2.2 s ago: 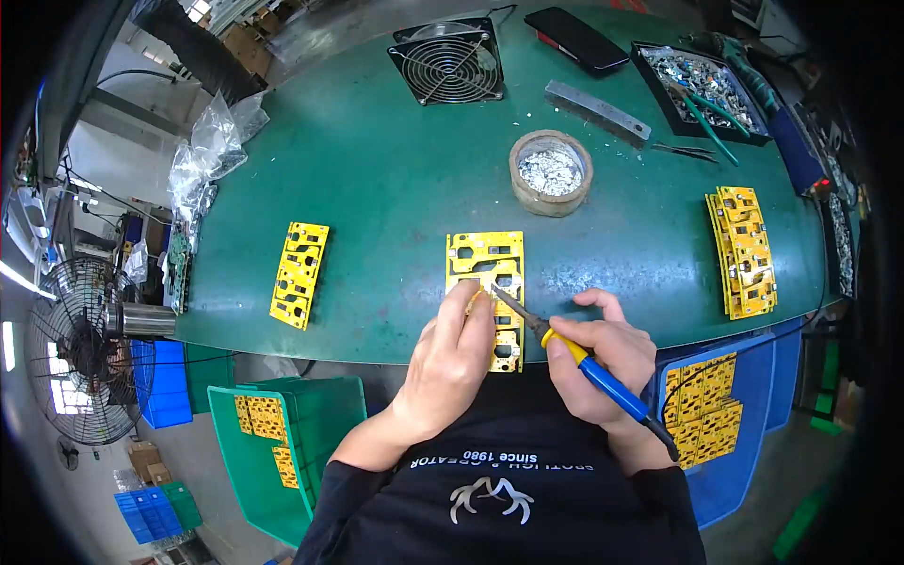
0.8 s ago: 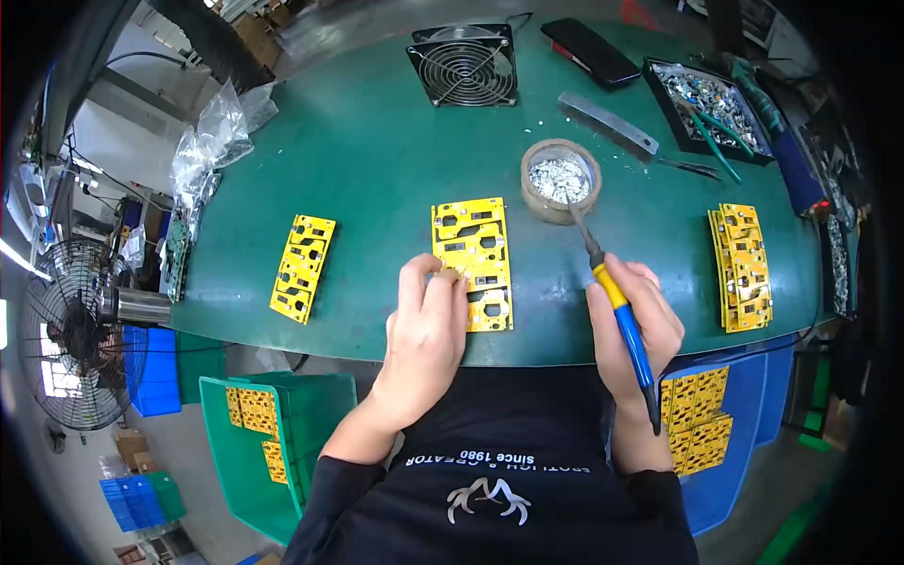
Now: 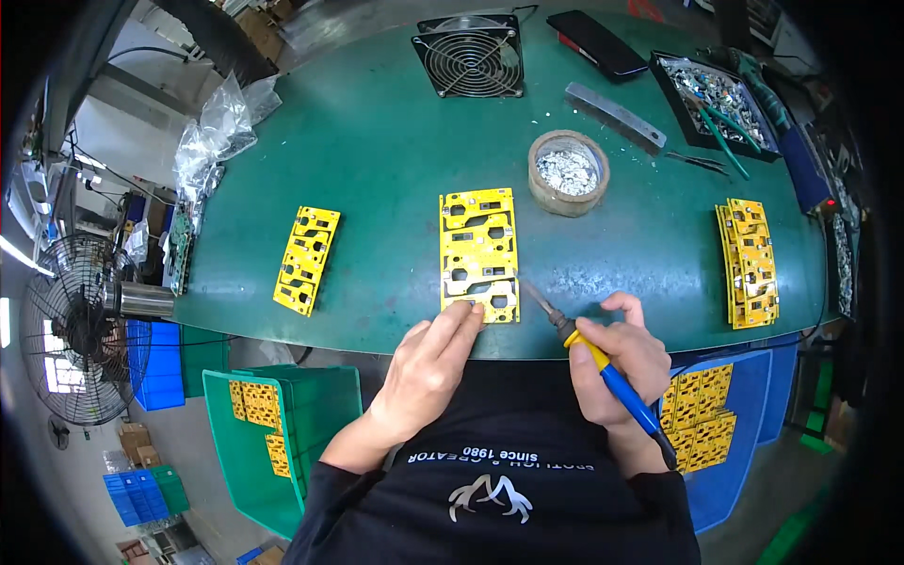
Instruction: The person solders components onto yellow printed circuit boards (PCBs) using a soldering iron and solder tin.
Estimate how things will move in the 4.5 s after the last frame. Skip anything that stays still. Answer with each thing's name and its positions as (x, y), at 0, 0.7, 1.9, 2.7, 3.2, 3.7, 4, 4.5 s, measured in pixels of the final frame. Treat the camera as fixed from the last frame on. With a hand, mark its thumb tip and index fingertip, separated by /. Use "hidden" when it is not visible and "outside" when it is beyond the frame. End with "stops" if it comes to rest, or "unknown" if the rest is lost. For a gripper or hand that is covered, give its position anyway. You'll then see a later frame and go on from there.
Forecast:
blue and yellow soldering iron: (600, 364) (593, 377) (569, 390) (620, 308) (546, 298) (728, 329) (790, 335) (782, 328)
yellow circuit board: (479, 254) (481, 253) (479, 254) (499, 266) (505, 266) (693, 249) (770, 267) (755, 260)
thin silver solder wire: (468, 309) (463, 323) (460, 318) (403, 296) (367, 281) hidden hidden hidden
left hand: (468, 337)/(480, 309) (475, 335)/(475, 320) (453, 346)/(473, 305) (519, 367)/(529, 345) (363, 291)/(361, 274) (285, 285)/(281, 274) (289, 284)/(277, 275) (310, 290)/(280, 272)
right hand: (574, 349)/(578, 330) (568, 360)/(568, 338) (544, 374)/(544, 357) (594, 295)/(606, 263) (497, 348)/(535, 266) (668, 330)/(740, 276) (752, 319)/(811, 297) (748, 313)/(798, 290)

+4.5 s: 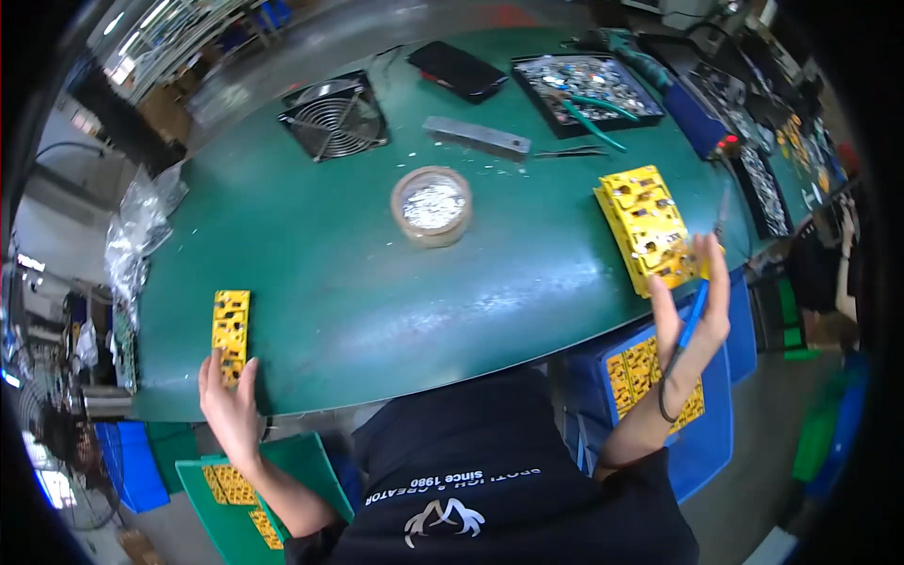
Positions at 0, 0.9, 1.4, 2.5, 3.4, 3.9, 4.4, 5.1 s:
blue and yellow soldering iron: (703, 280) (457, 349) (444, 361) (481, 381) (476, 391) (506, 351) (510, 338) (481, 400)
yellow circuit board: (230, 338) (360, 323) (378, 332) (387, 333) (389, 334) (388, 331) (366, 301) (367, 301)
thin silver solder wire: hidden (343, 351) (358, 359) (374, 335) (372, 339) (374, 338) (352, 313) (381, 355)
left hand: (245, 364)/(216, 352) (363, 370)/(336, 338) (363, 360)/(353, 353) (389, 349)/(386, 331) (381, 370)/(387, 328) (382, 370)/(385, 322) (362, 325)/(356, 308) (389, 369)/(384, 355)
right hand: (661, 278)/(710, 238) (434, 377)/(426, 330) (426, 386)/(412, 346) (451, 374)/(445, 353) (447, 382)/(440, 363) (475, 342)/(474, 319) (478, 330)/(479, 301) (455, 392)/(449, 376)

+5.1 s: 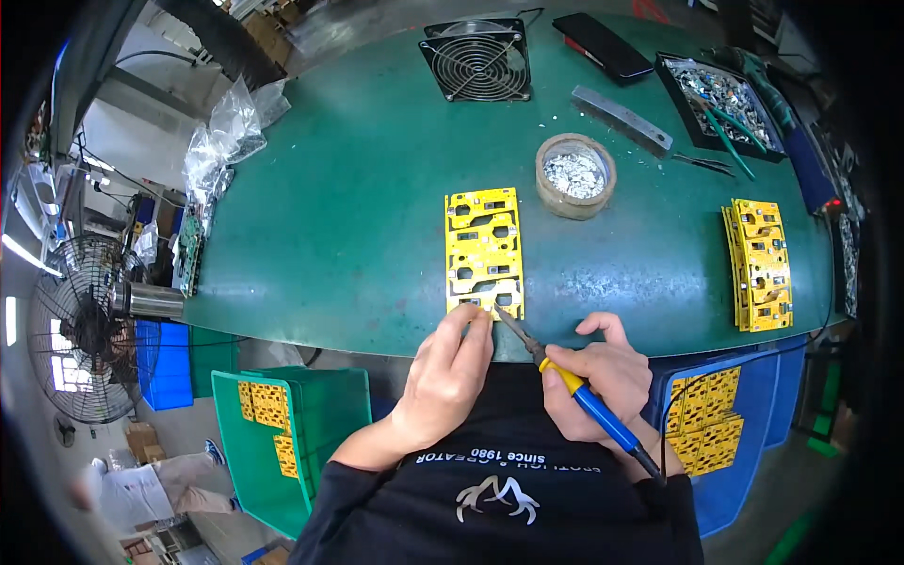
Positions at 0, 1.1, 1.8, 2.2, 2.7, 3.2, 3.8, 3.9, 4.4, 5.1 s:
blue and yellow soldering iron: (576, 387) (571, 395) (632, 355) (631, 326) (628, 306) (620, 328) (582, 362) (582, 361) (574, 363) (616, 344)
yellow circuit board: (483, 254) (484, 253) (495, 283) (502, 290) (488, 283) stops
thin silver solder wire: (480, 314) (468, 315) hidden hidden (437, 294) (460, 291) (481, 289) (481, 288) (471, 290) (470, 292)
left hand: (483, 331)/(486, 315) (450, 352)/(485, 305) (518, 370)/(535, 346) (481, 265)/(495, 242) (449, 294)/(442, 279) (459, 300)/(452, 288) (489, 306)/(493, 287) (489, 308)/(493, 286) (477, 318)/(485, 279) (471, 325)/(489, 274)
right hand: (551, 372)/(553, 354) (543, 378)/(547, 360) (605, 340)/(617, 315) (603, 308)/(619, 278) (602, 290)/(618, 258) (595, 309)/(604, 280) (554, 344)/(557, 323) (552, 343)/(557, 322) (546, 343)/(550, 322) (588, 323)/(596, 297)

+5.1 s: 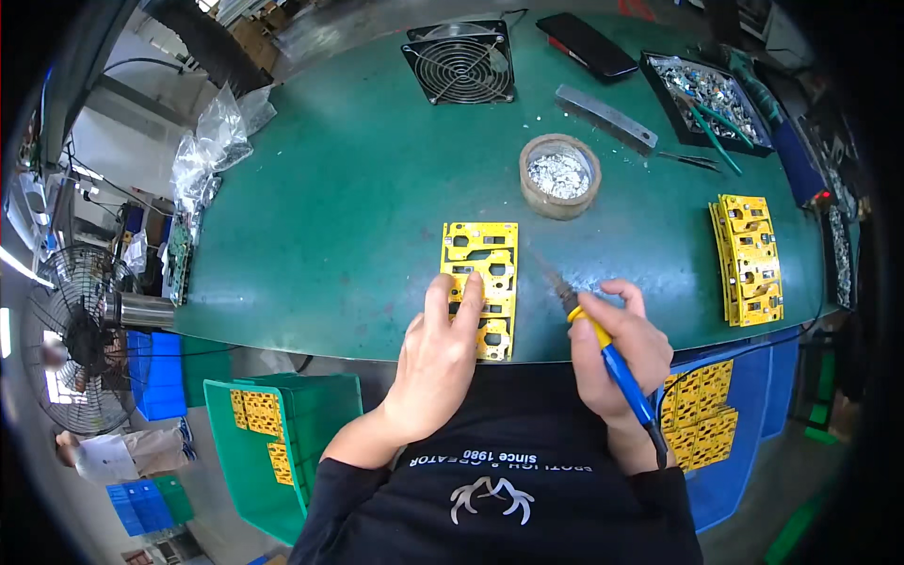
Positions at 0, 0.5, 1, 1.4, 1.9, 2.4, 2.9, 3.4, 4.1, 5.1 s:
blue and yellow soldering iron: (603, 343) (579, 352) (567, 351) (576, 352) (619, 291) (591, 357) (579, 366) (580, 363) (572, 363) (619, 289)
yellow circuit board: (479, 290) (481, 281) (480, 281) (479, 282) (479, 281) (468, 246) (467, 246) (468, 246) (469, 246) (478, 275)
thin silver solder wire: (456, 295) (473, 274) (475, 272) (472, 272) (470, 317) (452, 292) (470, 305) (473, 301) (455, 307) hidden
left hand: (459, 328)/(475, 278) (482, 297)/(477, 282) (477, 294)/(472, 287) (471, 298)/(468, 288) (487, 358)/(473, 323) (476, 316)/(463, 295) (472, 324)/(469, 305) (476, 322)/(476, 307) (457, 337)/(466, 298) (506, 360)/(517, 340)
right hand: (575, 323)/(582, 297) (549, 335)/(553, 315) (538, 331)/(540, 314) (547, 330)/(549, 312) (595, 272)/(611, 240) (562, 338)/(564, 316) (554, 349)/(548, 333) (550, 345)/(545, 333) (546, 346)/(541, 334) (596, 273)/(611, 241)

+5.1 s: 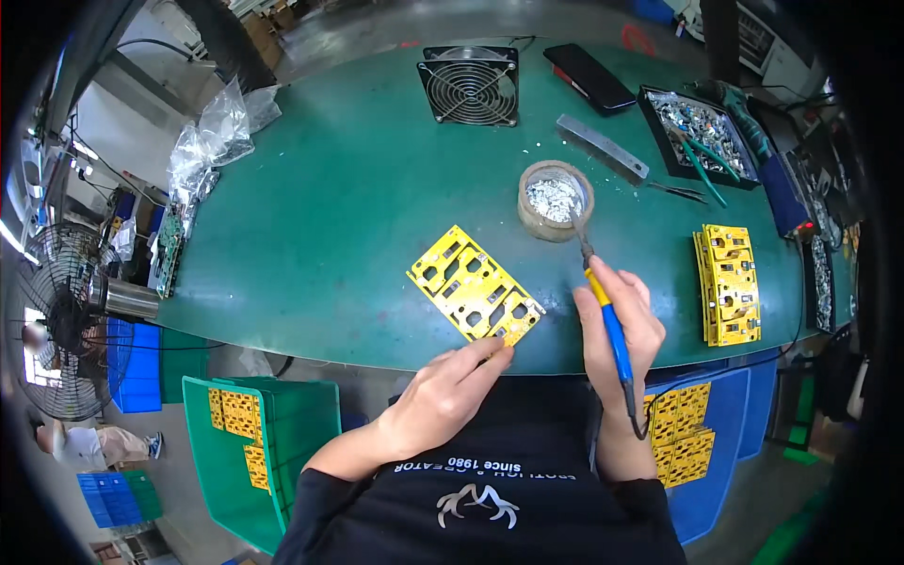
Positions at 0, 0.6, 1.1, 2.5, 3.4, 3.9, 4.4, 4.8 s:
blue and yellow soldering iron: (606, 308) (530, 331) (696, 348) (550, 340) (564, 262) (570, 258) (576, 255) (577, 255)
yellow circuit board: (475, 288) (470, 291) (650, 267) (731, 281) stops
thin silver solder wire: hidden (453, 341) (448, 340) (512, 348) (496, 310) (507, 302) (515, 298) (516, 298)
stack of yellow circuit boards: (257, 468) (257, 468) (257, 468) (257, 468) (257, 468) (277, 460) stops
left hand: (495, 372)/(507, 352) (456, 342)/(450, 339) (442, 344)/(439, 346) (501, 362)/(503, 353) (218, 396)/(213, 396) (272, 467)/(276, 476) (270, 462)/(278, 462) (271, 463)/(278, 464)
right hand: (585, 292)/(601, 263) (486, 364)/(515, 289) (640, 342)/(709, 294) (512, 357)/(526, 323) (552, 289)/(560, 264) (558, 281)/(565, 253) (568, 279)/(576, 251) (567, 277)/(578, 247)

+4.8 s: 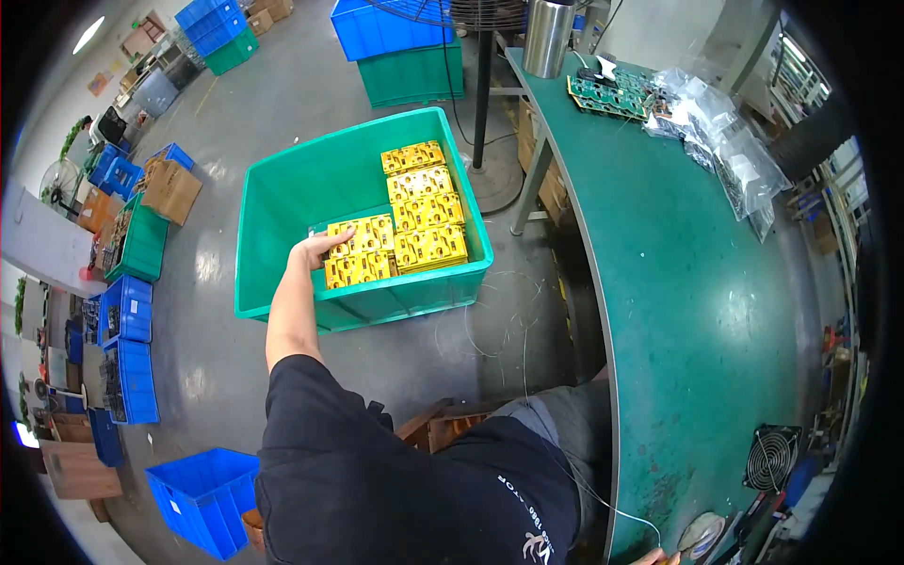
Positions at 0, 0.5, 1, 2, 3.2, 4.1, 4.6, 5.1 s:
blue and yellow soldering iron: (674, 558) (673, 558) (669, 558) outside outside outside stops
stack of yellow circuit boards: (360, 237) (359, 235) (354, 232) (674, 361) (726, 370) stops
left hand: (352, 232)/(349, 235) (351, 231)/(345, 226) (344, 223)/(341, 218) (665, 324)/(661, 292) (716, 327)/(667, 315) (351, 279)/(354, 271) (355, 270)/(360, 268) (357, 268)/(360, 267)
right hand: (659, 555)/(678, 557) (657, 555)/(676, 555) (657, 556)/(672, 556) (635, 557)/(655, 559) (626, 553)/(647, 554) (671, 553)/(688, 553) stops

